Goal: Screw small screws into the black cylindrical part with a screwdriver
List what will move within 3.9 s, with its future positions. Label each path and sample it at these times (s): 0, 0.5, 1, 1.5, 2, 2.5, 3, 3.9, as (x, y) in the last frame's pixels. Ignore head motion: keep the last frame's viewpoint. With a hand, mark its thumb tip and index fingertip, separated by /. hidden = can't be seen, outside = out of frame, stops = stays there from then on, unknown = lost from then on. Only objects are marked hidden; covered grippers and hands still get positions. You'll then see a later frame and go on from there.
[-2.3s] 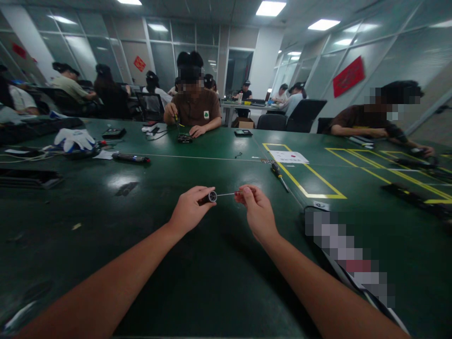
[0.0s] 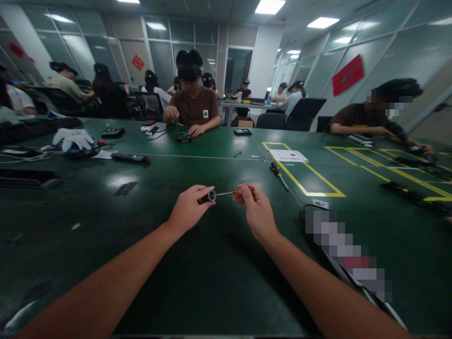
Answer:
black cylindrical part with silver rim: (208, 197) (209, 196) (208, 197) (208, 197) (209, 198) (207, 198) (208, 196) (219, 204)
small red-handled screwdriver: (232, 193) (233, 193) (231, 196) (238, 193) (232, 194) (231, 194) (240, 190) (251, 188)
left hand: (212, 202)/(215, 188) (213, 203)/(216, 189) (210, 202)/(214, 189) (209, 200)/(215, 188) (211, 202)/(215, 189) (210, 203)/(214, 190) (210, 199)/(214, 188) (219, 208)/(224, 201)
right hand: (243, 185)/(238, 188) (242, 186)/(238, 188) (238, 189)/(235, 190) (248, 182)/(245, 191) (240, 186)/(237, 189) (237, 188)/(233, 190) (252, 179)/(249, 188) (243, 186)/(245, 180)

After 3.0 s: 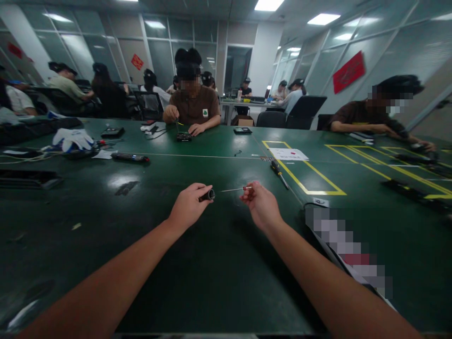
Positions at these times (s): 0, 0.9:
black cylindrical part with silver rim: (208, 195) (219, 203)
small red-handled screwdriver: (240, 188) (251, 186)
left hand: (210, 198)/(215, 187) (219, 207)/(225, 199)
right hand: (253, 177)/(249, 187) (244, 184)/(245, 178)

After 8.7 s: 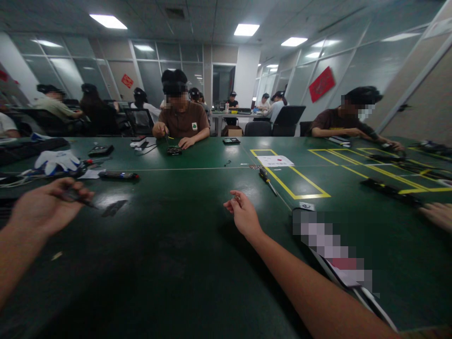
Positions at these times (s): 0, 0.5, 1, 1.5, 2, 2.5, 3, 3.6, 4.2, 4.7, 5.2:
black cylindrical part with silver rim: (76, 196) (208, 212) (206, 216) (207, 217) (206, 217) stops
small red-handled screwdriver: (235, 199) (236, 214) (227, 210) (224, 210) stops
left hand: (78, 181)/(76, 179) (213, 219)/(213, 203) (210, 221)/(211, 205) (212, 221)/(214, 210) (211, 221)/(214, 209) (211, 221)/(213, 209) (210, 221)/(213, 207) (209, 219)/(212, 206) stops
right hand: (230, 199)/(228, 193) (233, 193)/(236, 205) (231, 202)/(230, 204) (224, 208)/(222, 210) (223, 209)/(220, 212) (222, 211)/(219, 213) (221, 211)/(219, 214) (223, 210)/(221, 214) (220, 213)/(217, 216) (220, 211)/(218, 213) (221, 207)/(219, 211)

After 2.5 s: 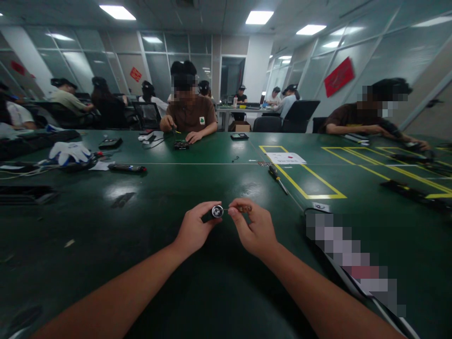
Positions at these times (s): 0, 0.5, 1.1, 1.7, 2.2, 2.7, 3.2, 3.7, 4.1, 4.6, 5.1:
left hand: (220, 217)/(223, 205) (219, 217)/(222, 204) (218, 215)/(222, 202) (218, 215)/(220, 201) (217, 215)/(221, 202) (215, 215)/(220, 201) (214, 214)/(221, 201) (214, 214)/(220, 201) (213, 214)/(219, 201) (212, 213)/(216, 201) (213, 211)/(215, 198)
right hand: (234, 208)/(230, 209) (232, 208)/(230, 211) (234, 207)/(231, 211) (231, 210)/(228, 213) (231, 208)/(228, 210) (232, 204)/(229, 208) (231, 204)/(229, 207) (238, 200)/(236, 203) (235, 203)/(232, 205) (237, 200)/(235, 203) (237, 198)/(235, 201)

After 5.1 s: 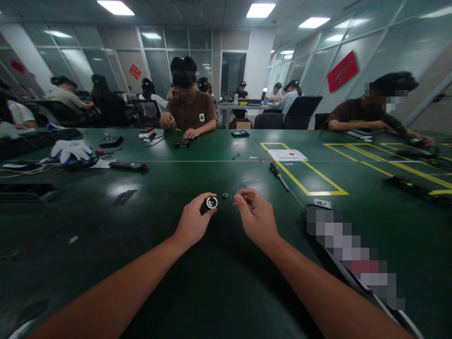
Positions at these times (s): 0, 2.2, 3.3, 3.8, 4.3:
small red-handled screwdriver: (237, 201) (232, 204) (231, 208) stops
right hand: (237, 195)/(236, 198) (233, 199)/(231, 202) (230, 200)/(229, 205) (230, 201)/(229, 205) (230, 200)/(232, 209)

